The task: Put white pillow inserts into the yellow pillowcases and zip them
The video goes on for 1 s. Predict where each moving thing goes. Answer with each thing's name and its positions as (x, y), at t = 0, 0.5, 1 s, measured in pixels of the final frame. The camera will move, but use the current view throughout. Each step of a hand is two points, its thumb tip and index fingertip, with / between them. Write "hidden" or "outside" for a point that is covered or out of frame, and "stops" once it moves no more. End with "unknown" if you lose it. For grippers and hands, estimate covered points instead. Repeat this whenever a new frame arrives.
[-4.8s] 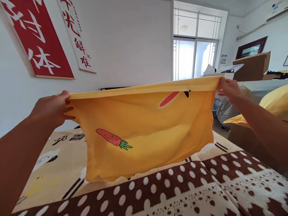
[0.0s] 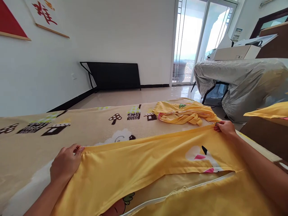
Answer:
yellow pillowcase with carrot print: (162, 177) (158, 179) (159, 192)
left hand: (83, 146)/(82, 150) (83, 152)/(79, 153) (81, 202)/(88, 179)
right hand: (215, 125)/(215, 125) (215, 133)/(215, 125) (224, 166)/(219, 169)

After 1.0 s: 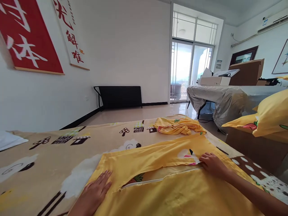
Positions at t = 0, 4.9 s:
yellow pillowcase with carrot print: (160, 179) (167, 197)
right hand: (204, 161)/(202, 164) (232, 192)/(225, 176)

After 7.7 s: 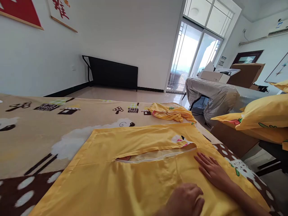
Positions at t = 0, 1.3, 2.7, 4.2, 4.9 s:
yellow pillowcase with carrot print: (151, 168) (156, 166) (155, 159) (156, 156) (150, 161)
left hand: (203, 204)/(205, 195) (142, 202)/(150, 181) (142, 151)/(147, 148) (162, 147)/(166, 147) unknown
right hand: (200, 168)/(195, 156) (210, 171)/(205, 159) (180, 145)/(177, 144) (158, 131)/(156, 127) (189, 130)/(189, 126)

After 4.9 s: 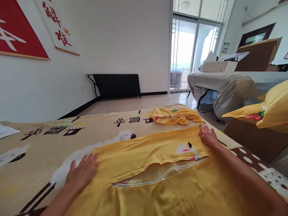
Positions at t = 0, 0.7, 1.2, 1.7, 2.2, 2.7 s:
yellow pillowcase with carrot print: (158, 175) (159, 177) (160, 178) (157, 176) (156, 178) (156, 181)
right hand: (197, 134)/(197, 128) (188, 143)/(187, 137) (163, 147)/(158, 142) (182, 138)/(180, 133) (194, 135)/(194, 129) (193, 146)/(192, 139)

